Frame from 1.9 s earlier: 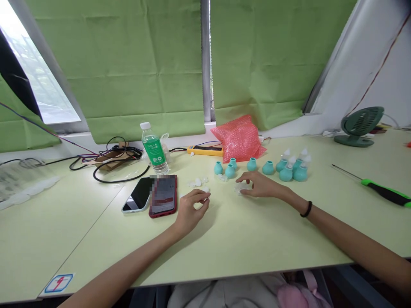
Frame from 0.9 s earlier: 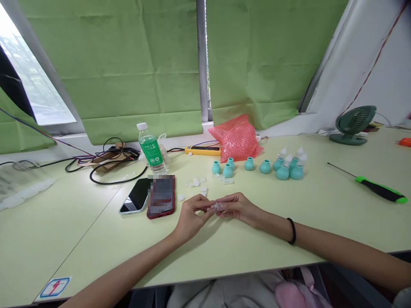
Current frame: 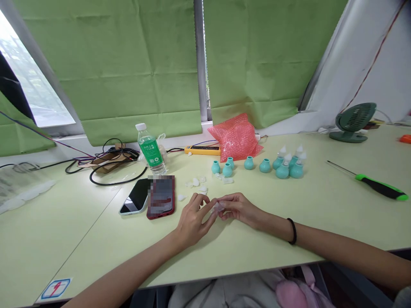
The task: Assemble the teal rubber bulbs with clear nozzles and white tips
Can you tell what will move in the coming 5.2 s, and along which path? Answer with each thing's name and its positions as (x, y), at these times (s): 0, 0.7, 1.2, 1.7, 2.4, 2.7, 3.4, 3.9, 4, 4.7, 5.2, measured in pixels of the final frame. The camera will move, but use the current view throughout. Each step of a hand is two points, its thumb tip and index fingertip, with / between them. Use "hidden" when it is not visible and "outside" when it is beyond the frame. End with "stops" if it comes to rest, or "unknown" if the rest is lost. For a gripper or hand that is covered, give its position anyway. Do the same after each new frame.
teal rubber bulb: (227, 171) (227, 171) (227, 171) (227, 171) (229, 195) (226, 203) (229, 201) (227, 207) (227, 208) (230, 195) (228, 200)
clear plastic nozzle: (218, 207) (215, 207) (214, 205) (213, 204) (209, 204) (211, 204) (215, 201) (216, 207) (216, 209) (217, 193) (215, 199)
left hand: (215, 213)/(219, 200) (216, 211)/(221, 204) (217, 206)/(218, 195) (217, 204)/(221, 208) (214, 205)/(213, 197) (216, 208)/(214, 203) (215, 207)/(216, 200) (214, 212)/(218, 207) (215, 214)/(221, 211) (208, 202)/(211, 197) (207, 198)/(207, 189)
right hand: (221, 205)/(214, 205) (220, 204)/(215, 199) (219, 209)/(221, 200) (224, 194)/(221, 178) (229, 198)/(222, 190) (225, 204)/(220, 202) (227, 204)/(223, 202) (226, 209)/(222, 208) (227, 213)/(224, 212) (222, 202)/(224, 200) (224, 204)/(222, 205)

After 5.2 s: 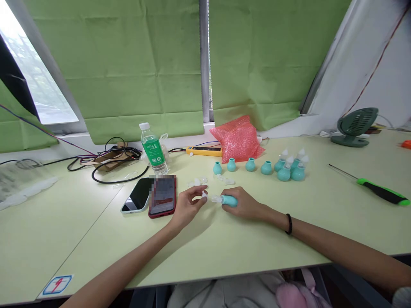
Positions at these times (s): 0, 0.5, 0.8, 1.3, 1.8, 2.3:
teal rubber bulb: (230, 201) (229, 203) (230, 204) (230, 207) (230, 206) (247, 175)
clear plastic nozzle: (217, 199) (217, 201) (217, 201) (218, 204) (218, 204) (246, 164)
white cone tip: (204, 194) (210, 198) (211, 199) (213, 203) (213, 203) (245, 156)
left hand: (209, 198)/(209, 189) (207, 197)/(207, 194) (210, 198)/(212, 196) (212, 202)/(214, 204) (213, 201)/(214, 202) (213, 203)/(212, 194)
right hand: (226, 205)/(224, 205) (225, 207)/(224, 207) (224, 207)/(222, 204) (220, 212)/(220, 209) (219, 211)/(219, 210) (242, 169)/(248, 169)

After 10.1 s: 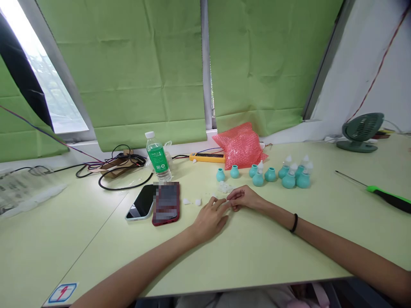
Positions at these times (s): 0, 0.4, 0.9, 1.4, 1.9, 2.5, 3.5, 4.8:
clear plastic nozzle: (228, 205) (226, 206) (230, 214) (227, 212) (226, 212) (226, 213) (223, 217) (217, 203)
left hand: (225, 217)/(232, 208) (225, 213)/(228, 200) (224, 217)/(232, 211) (226, 219)/(226, 214) (224, 218)/(226, 217) (223, 216)/(226, 219) (229, 220)/(224, 217) (223, 204)/(222, 195)
right hand: (230, 204)/(228, 201) (231, 196)/(229, 196) (231, 203)/(229, 199) (228, 209)/(225, 204) (230, 211)/(224, 201) (230, 215)/(225, 207) (227, 222)/(224, 216) (224, 173)/(222, 158)

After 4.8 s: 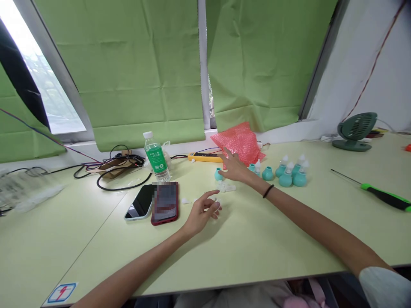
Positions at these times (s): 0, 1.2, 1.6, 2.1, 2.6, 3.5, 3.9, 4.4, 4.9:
teal rubber bulb: hidden (233, 206) (233, 210) (234, 217) (235, 221) (240, 211) (243, 206) (239, 207) (236, 213)
clear plastic nozzle: (215, 202) (219, 203) (220, 206) (221, 216) (221, 221) (228, 233) (231, 203) (227, 208) (224, 213)
white cone tip: hidden hidden hidden (209, 208) (209, 208) (209, 208) (209, 207) (213, 205) (217, 211)
left hand: (220, 203)/(220, 194) (218, 202)/(213, 202) (218, 202)/(214, 207) (225, 222)/(213, 227) (227, 229)/(216, 231) (230, 238)/(220, 230) (210, 210)/(214, 203) (216, 211)/(215, 205) (220, 216)/(219, 218)
right hand: (222, 172)/(220, 157) (229, 209)/(225, 205) (230, 214)/(227, 211) (235, 215)/(230, 216) (233, 224)/(233, 225) unknown

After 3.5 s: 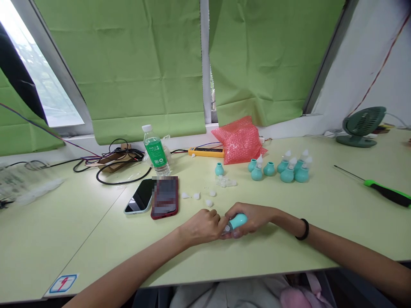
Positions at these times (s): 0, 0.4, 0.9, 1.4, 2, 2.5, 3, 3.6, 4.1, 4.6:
teal rubber bulb: (241, 207) (244, 202) (241, 202) (237, 208) (239, 206) (243, 213) (269, 151) (266, 157) (265, 161) (265, 161)
clear plastic nozzle: (228, 228) (233, 198) (228, 202) (225, 208) (227, 207) (226, 207) (272, 140) (267, 148) hidden hidden
white cone tip: (209, 203) (210, 202) (213, 200) (218, 206) (218, 205) (217, 204) (277, 131) (268, 141) hidden hidden
left hand: (230, 232)/(220, 224) (211, 205)/(215, 197) (217, 206)/(215, 200) (220, 211)/(219, 213) (221, 211)/(223, 203) (221, 211)/(223, 206) (220, 204)/(222, 195) (222, 213)/(230, 208) (222, 215)/(230, 210) (210, 201)/(215, 197)

